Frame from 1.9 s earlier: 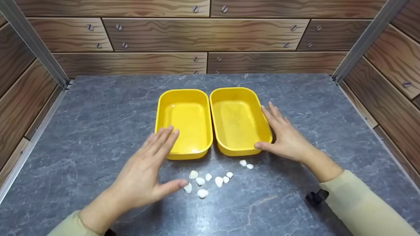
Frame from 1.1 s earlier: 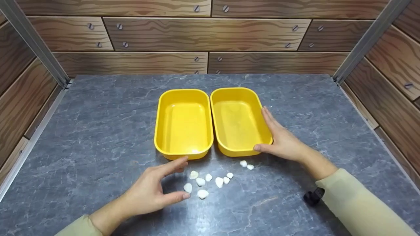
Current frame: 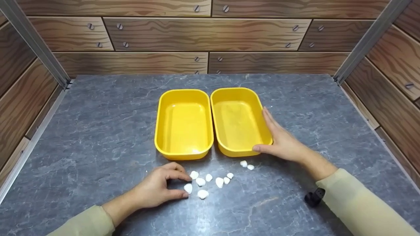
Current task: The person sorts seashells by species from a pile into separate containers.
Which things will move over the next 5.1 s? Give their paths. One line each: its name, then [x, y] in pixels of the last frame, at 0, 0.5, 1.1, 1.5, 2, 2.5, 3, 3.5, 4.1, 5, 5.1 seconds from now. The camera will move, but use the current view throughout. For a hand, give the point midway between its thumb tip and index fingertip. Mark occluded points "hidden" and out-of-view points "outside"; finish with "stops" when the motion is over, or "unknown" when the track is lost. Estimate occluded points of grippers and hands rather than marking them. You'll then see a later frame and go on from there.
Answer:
white seashell: [188, 188] [188, 188] [187, 188] [187, 189] [186, 169] [180, 131] [181, 111] [180, 110] [174, 121] stops
left hand: [198, 189] [198, 189] [197, 190] [196, 190] [195, 173] [188, 136] [188, 115] [189, 113] [189, 113] [209, 165] [207, 174]

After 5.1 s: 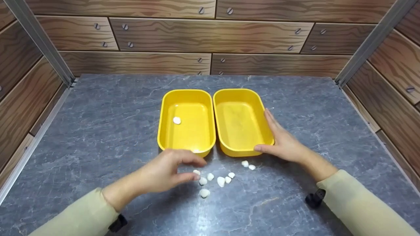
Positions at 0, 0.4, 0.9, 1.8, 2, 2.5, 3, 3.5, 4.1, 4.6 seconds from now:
white seashell: [197, 173] [197, 173] [196, 173] [196, 178] [196, 178] [195, 178] [194, 178] [198, 172] [193, 120] [189, 111]
left hand: [209, 173] [203, 182] [203, 179] [204, 181] [204, 181] [203, 182] [201, 182] [204, 175] [199, 126] [196, 117]

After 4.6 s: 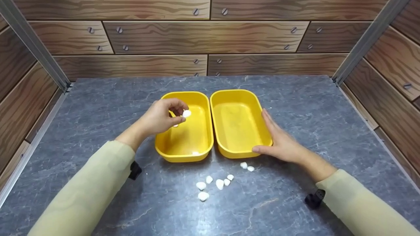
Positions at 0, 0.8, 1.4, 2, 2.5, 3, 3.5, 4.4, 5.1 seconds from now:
white seashell: [186, 113] [200, 117] stops
left hand: [194, 119] [196, 120] [212, 153] [218, 190] [211, 191] [210, 188] stops

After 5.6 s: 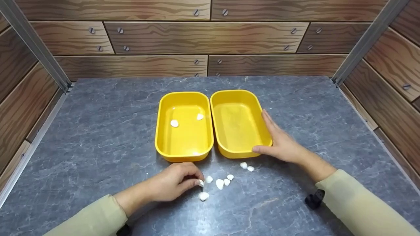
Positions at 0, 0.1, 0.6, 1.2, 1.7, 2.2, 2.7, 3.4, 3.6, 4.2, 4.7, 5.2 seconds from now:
white seashell: [201, 183] [201, 182] [199, 167] [192, 123] [190, 115] [195, 137] stops
left hand: [209, 184] [208, 184] [206, 170] [201, 127] [197, 118] [197, 116] [211, 126] [218, 183] [215, 192] [212, 196] stops

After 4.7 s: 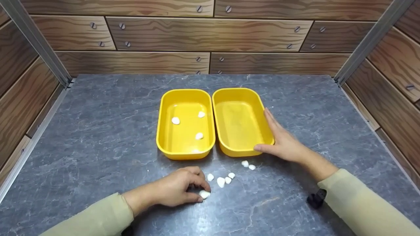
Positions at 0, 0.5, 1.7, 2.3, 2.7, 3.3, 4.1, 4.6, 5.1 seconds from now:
white seashell: [205, 194] [204, 194] [206, 171] [190, 130] [190, 119] [184, 117] [182, 124] [180, 129] [180, 129]
left hand: [214, 197] [212, 196] [213, 175] [199, 135] [198, 123] [192, 119] [211, 135] [233, 178] [230, 182]

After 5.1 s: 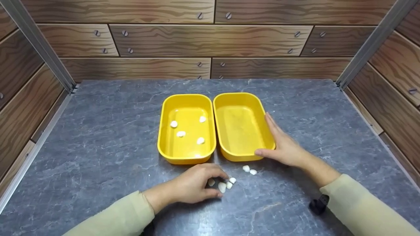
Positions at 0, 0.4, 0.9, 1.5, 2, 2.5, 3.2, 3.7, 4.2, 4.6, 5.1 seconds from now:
white seashell: [222, 187] [222, 187] [222, 187] [222, 188] [222, 188] [223, 186] [219, 169] [196, 122] [192, 118] [194, 130] [194, 130]
left hand: [231, 188] [229, 189] [229, 189] [228, 189] [228, 190] [229, 188] [226, 173] [204, 128] [201, 123] [201, 122] [191, 118]

